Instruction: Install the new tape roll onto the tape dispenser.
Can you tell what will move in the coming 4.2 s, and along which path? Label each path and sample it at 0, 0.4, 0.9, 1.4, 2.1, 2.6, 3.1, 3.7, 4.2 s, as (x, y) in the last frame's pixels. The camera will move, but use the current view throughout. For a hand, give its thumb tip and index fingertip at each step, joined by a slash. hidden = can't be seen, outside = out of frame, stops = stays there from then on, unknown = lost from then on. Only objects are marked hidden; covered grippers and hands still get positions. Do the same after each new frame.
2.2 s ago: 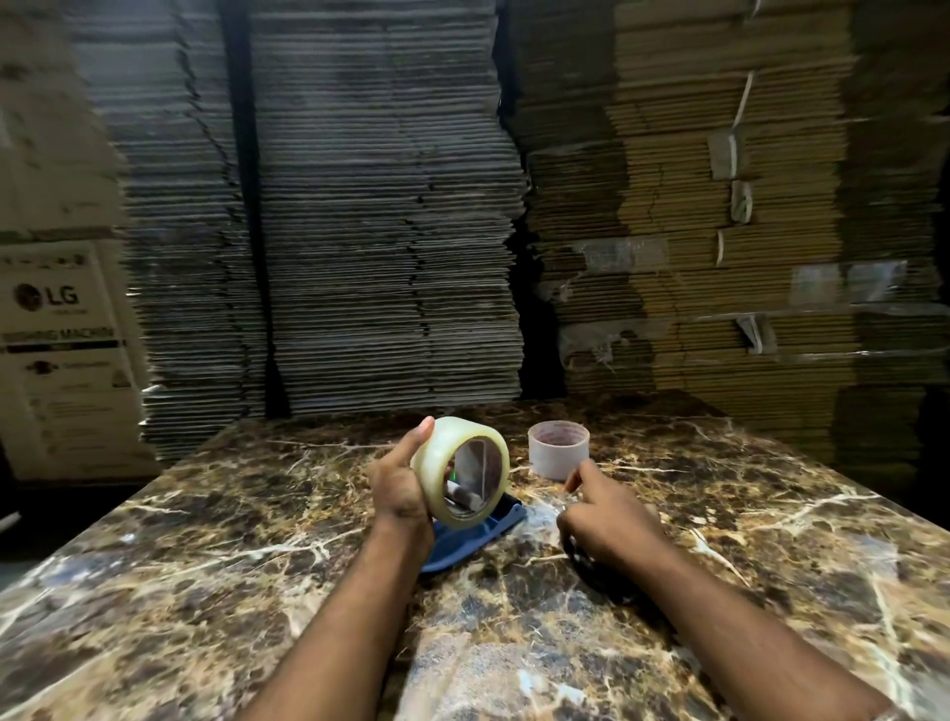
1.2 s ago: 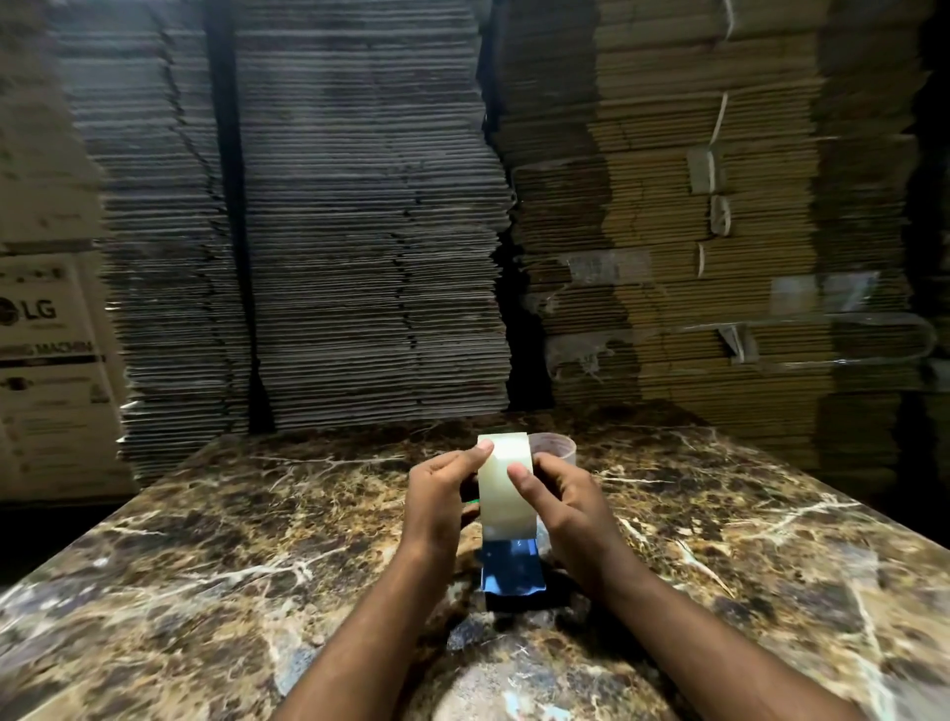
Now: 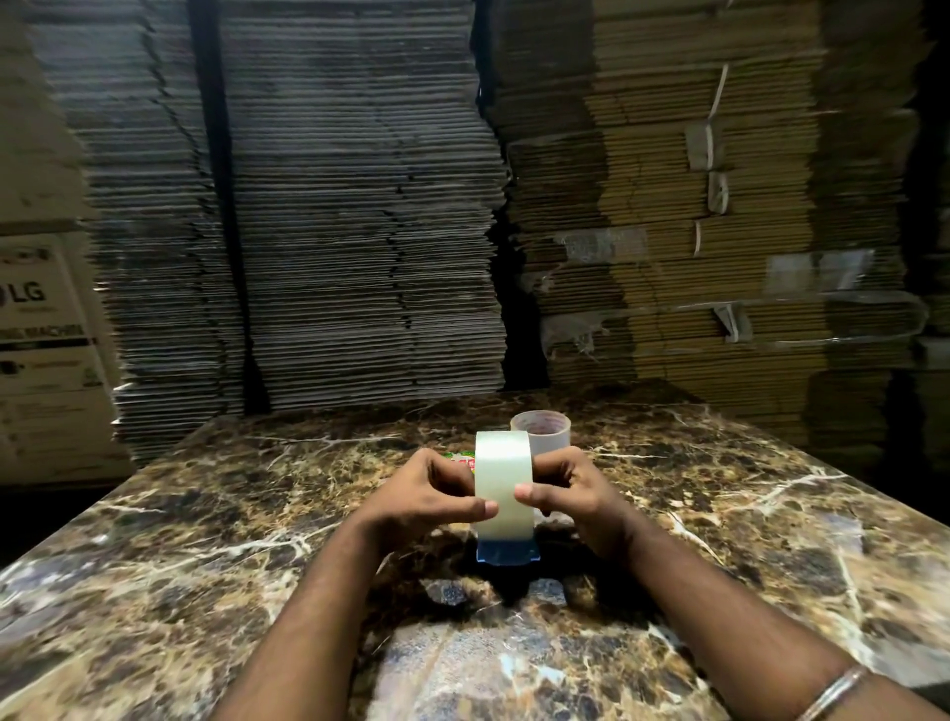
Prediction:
clear packing tape roll: (505, 485) (500, 491) (482, 486) (472, 492) (461, 501) (466, 501) (469, 500) (464, 500) (460, 498)
blue tape dispenser: (508, 551) (504, 554) (477, 542) (490, 544) (498, 540) (505, 539) stops
left hand: (497, 510)/(493, 504) (483, 546)/(499, 524) (473, 431)/(497, 475) (473, 455)/(486, 467) (454, 455)/(475, 468) (455, 454)/(484, 464) (471, 451)/(483, 464) (452, 452)/(479, 473) (450, 441)/(475, 472)
right hand: (520, 492)/(497, 482) (511, 529)/(502, 507) (473, 544)/(486, 517) (500, 454)/(513, 471) (490, 423)/(511, 469) (486, 441)/(519, 451) (494, 430)/(513, 439) (512, 450)/(521, 443) (508, 469)/(515, 469)

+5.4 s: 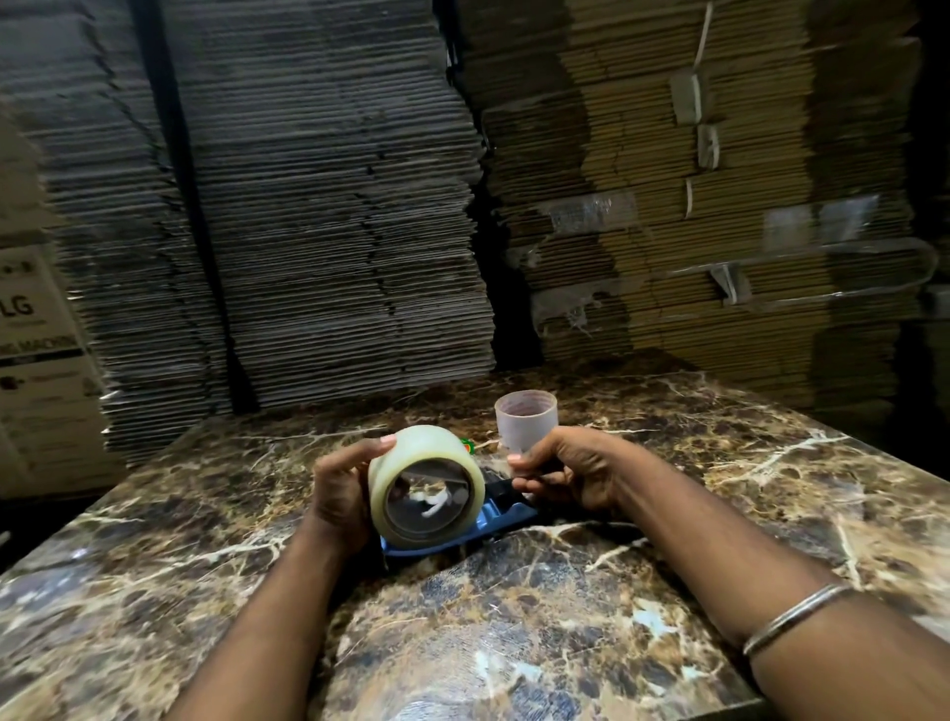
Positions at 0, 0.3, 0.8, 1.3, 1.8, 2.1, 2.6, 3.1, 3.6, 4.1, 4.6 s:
left hand: (394, 438)/(426, 455) (404, 432)/(424, 458) (400, 434)/(420, 458) (399, 430)/(426, 460) (402, 427)/(431, 464) (400, 427)/(430, 454) (399, 430)/(426, 456) (385, 428)/(415, 444) (337, 533)/(380, 488) (398, 549)/(406, 489) (385, 553)/(387, 507)
right hand: (513, 477)/(509, 473) (526, 472)/(520, 471) (532, 477)/(525, 474) (528, 481)/(525, 483) (526, 495)/(533, 482) (526, 500)/(536, 480) (517, 475)/(530, 472) (485, 468)/(489, 451) (493, 535)/(481, 479) (482, 534)/(481, 474) (486, 525)/(488, 481)

